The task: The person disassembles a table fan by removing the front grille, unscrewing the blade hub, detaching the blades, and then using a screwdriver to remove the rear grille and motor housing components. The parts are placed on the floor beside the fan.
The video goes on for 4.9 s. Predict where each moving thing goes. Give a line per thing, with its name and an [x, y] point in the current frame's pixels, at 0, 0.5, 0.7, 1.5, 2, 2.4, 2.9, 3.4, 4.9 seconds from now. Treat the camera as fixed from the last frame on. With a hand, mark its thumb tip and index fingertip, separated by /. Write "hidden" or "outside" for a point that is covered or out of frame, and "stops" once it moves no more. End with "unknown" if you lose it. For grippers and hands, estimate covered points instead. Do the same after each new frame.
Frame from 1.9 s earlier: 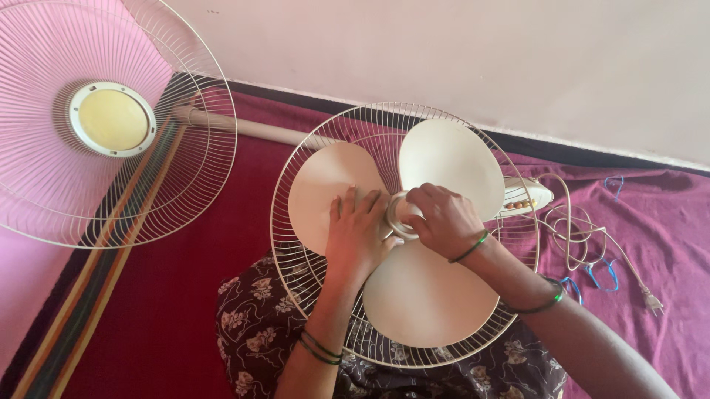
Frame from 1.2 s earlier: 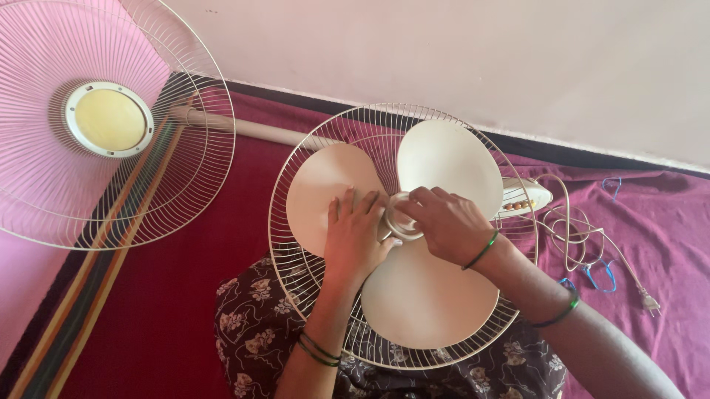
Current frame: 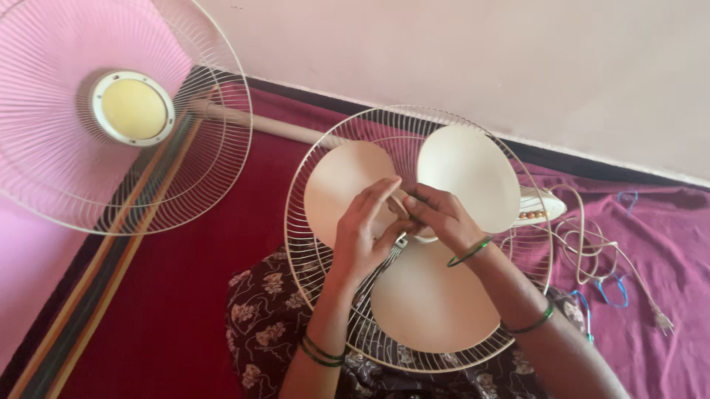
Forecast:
small round blade cap: [399, 203] [259, 198] [245, 217] [244, 229] [247, 237] stops
white three-blade fan propeller: [416, 219] [416, 219] [416, 219] [416, 219] [416, 219] [416, 219] [432, 210] [434, 211] [426, 224]
left hand: [407, 225]/[394, 176] [261, 198]/[238, 185] [231, 212]/[223, 205] [250, 214]/[235, 210] [304, 208]/[290, 185] [315, 216]/[310, 183] [350, 224]/[339, 180] [405, 219]/[399, 218] [387, 248]/[393, 226]
right hand: [408, 197]/[394, 197] [263, 200]/[260, 188] [233, 210]/[240, 203] [214, 212]/[216, 197] [259, 116]/[250, 107] [459, 164]/[456, 155] [447, 222]/[457, 208] [448, 221]/[451, 202] [477, 262]/[456, 255]

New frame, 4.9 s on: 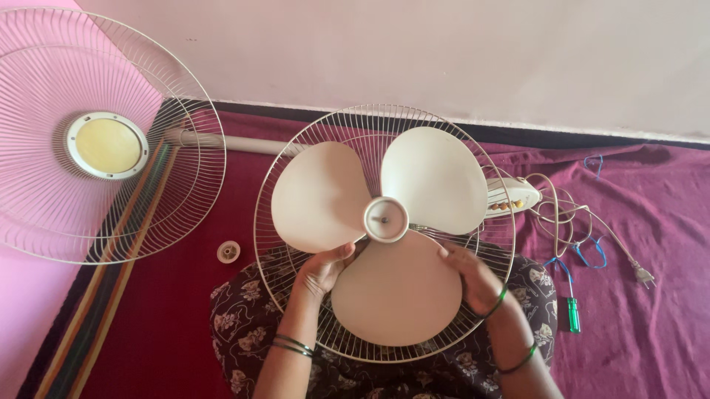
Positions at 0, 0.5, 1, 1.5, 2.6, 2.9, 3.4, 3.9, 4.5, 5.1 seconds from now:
white three-blade fan propeller: [385, 219] [384, 222] [368, 216] [340, 148] [175, 167] [168, 177] stops
left hand: [349, 249]/[358, 226] [343, 254]/[354, 230] [324, 261]/[347, 218] [266, 238]/[296, 198] [188, 271]/[195, 241] [180, 271]/[186, 237] [284, 224]/[280, 197] [372, 248]/[360, 214] [365, 249]/[365, 227] [363, 251]/[367, 230]
right hand: [437, 250]/[421, 245] [444, 258]/[423, 234] [443, 255]/[412, 214] [399, 199]/[370, 167] [201, 200]/[202, 179] [172, 189]/[177, 172] [377, 164]/[368, 143] [398, 237]/[392, 211] [387, 238]/[388, 211] [395, 226]/[394, 212]

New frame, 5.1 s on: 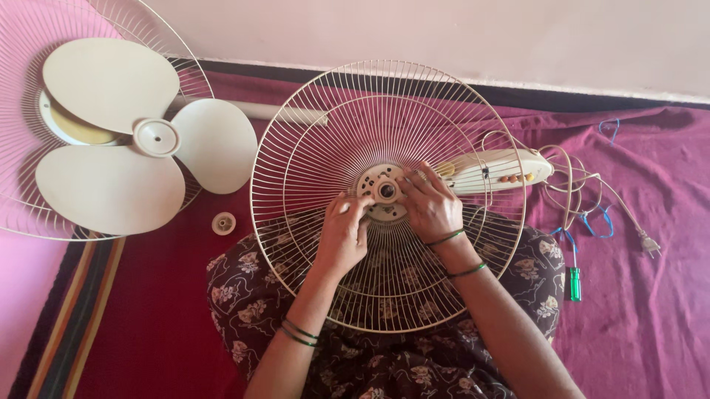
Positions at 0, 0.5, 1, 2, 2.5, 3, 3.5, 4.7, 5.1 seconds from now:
left hand: [366, 222]/[371, 200] [370, 216]/[367, 198] [369, 217]/[365, 192] [377, 211]/[368, 176] [366, 213]/[380, 176] [395, 216]/[375, 186] [391, 198]/[376, 183] [399, 231]/[401, 227] [402, 232]/[404, 226]
right hand: [401, 197]/[401, 181] [400, 197]/[404, 184] [402, 206]/[405, 192] [463, 208]/[452, 192] [396, 202]/[397, 186] [408, 189]/[417, 176] [398, 209]/[400, 183] [385, 218]/[392, 179] [386, 216]/[391, 178]

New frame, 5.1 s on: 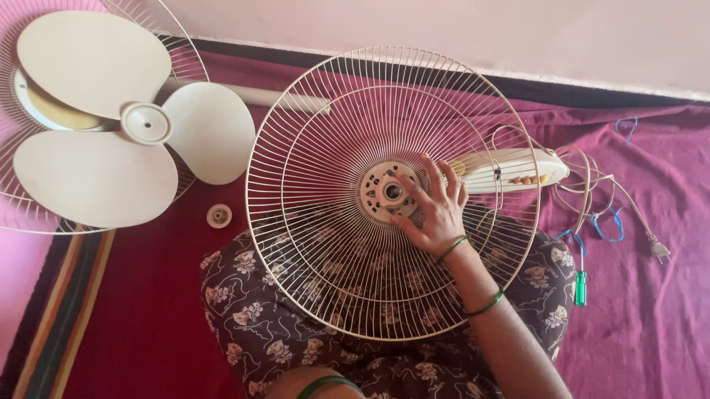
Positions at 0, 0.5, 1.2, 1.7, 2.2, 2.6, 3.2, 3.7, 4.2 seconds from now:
left hand: [413, 246]/[415, 239] [371, 214]/[383, 177] [374, 215]/[373, 191] [381, 211]/[381, 173] [367, 198]/[365, 199] [368, 189]/[366, 188] [394, 211]/[391, 181] [361, 206]/[363, 192] [367, 201]/[367, 190]
right hand: [391, 220]/[398, 180] [400, 214]/[404, 183] [403, 218]/[410, 185] [400, 220]/[409, 177] [421, 188]/[419, 176] [410, 213]/[414, 196] [402, 215]/[413, 192] [419, 195]/[422, 190] [425, 214]/[415, 197]

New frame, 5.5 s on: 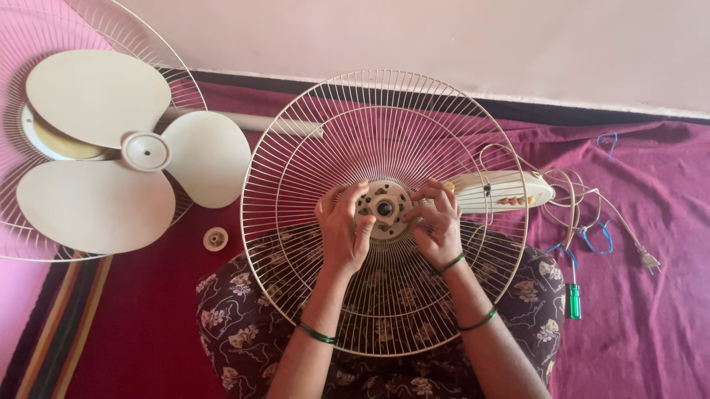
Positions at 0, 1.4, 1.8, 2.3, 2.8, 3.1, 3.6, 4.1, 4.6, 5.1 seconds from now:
plastic ring lock nut: [384, 208] [384, 209] [380, 204] [250, 177] [236, 203] [230, 214] [222, 228] stops
left hand: [369, 220]/[364, 191] [387, 225]/[377, 189] [390, 219]/[365, 188] [289, 204]/[256, 184] [270, 212]/[286, 187] [276, 208]/[294, 186] [314, 197]/[319, 184] [361, 209]/[349, 187] [289, 199]/[246, 184] [259, 214]/[248, 187]
right hand: [419, 231]/[406, 221] [394, 223]/[398, 195] [394, 218]/[395, 189] [252, 185]/[238, 163] [207, 222]/[209, 218] [195, 226]/[188, 222] [299, 196]/[289, 180] [497, 206]/[515, 181] [509, 211]/[518, 178] [511, 218]/[520, 181]

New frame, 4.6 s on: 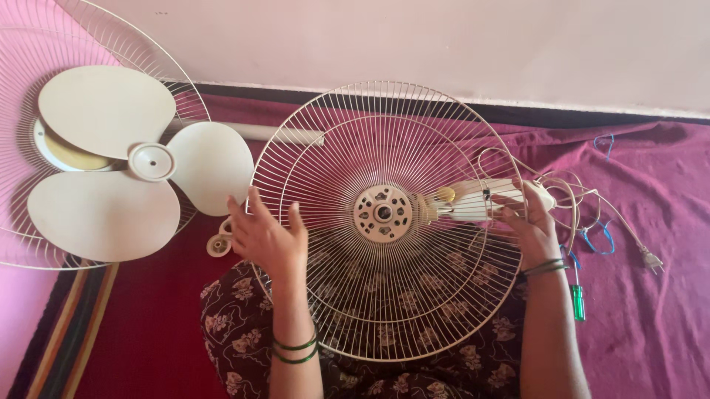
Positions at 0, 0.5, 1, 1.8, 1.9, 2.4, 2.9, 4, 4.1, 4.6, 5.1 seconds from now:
wire grille with perforated hub: [383, 213] [385, 205] [383, 195] [217, 141] [179, 133] [114, 159] [119, 166] [153, 169] [154, 169] [175, 175] [222, 185]
fan motor body with control panel: [464, 201] [464, 201] [464, 201] [464, 201] [464, 201] [464, 201] [464, 201] [464, 201] [464, 201] [464, 201] [443, 234]
left hand: [290, 202]/[249, 187] [262, 217]/[251, 191] [256, 221]/[243, 176] [41, 271]/outside [3, 279]/outside outside outside [204, 221]/[202, 187] [206, 223]/[202, 187] [268, 206]/[254, 167] [414, 298]/[433, 246]
right hand: [506, 211]/[514, 178] [508, 217]/[516, 181] [507, 218]/[518, 180] [369, 150]/[388, 108] [329, 147]/[362, 106] [239, 170]/[249, 160] [221, 193]/[236, 181] [241, 186]/[245, 182] [247, 185]/[250, 182] [415, 180]/[411, 164] [477, 200]/[484, 184]

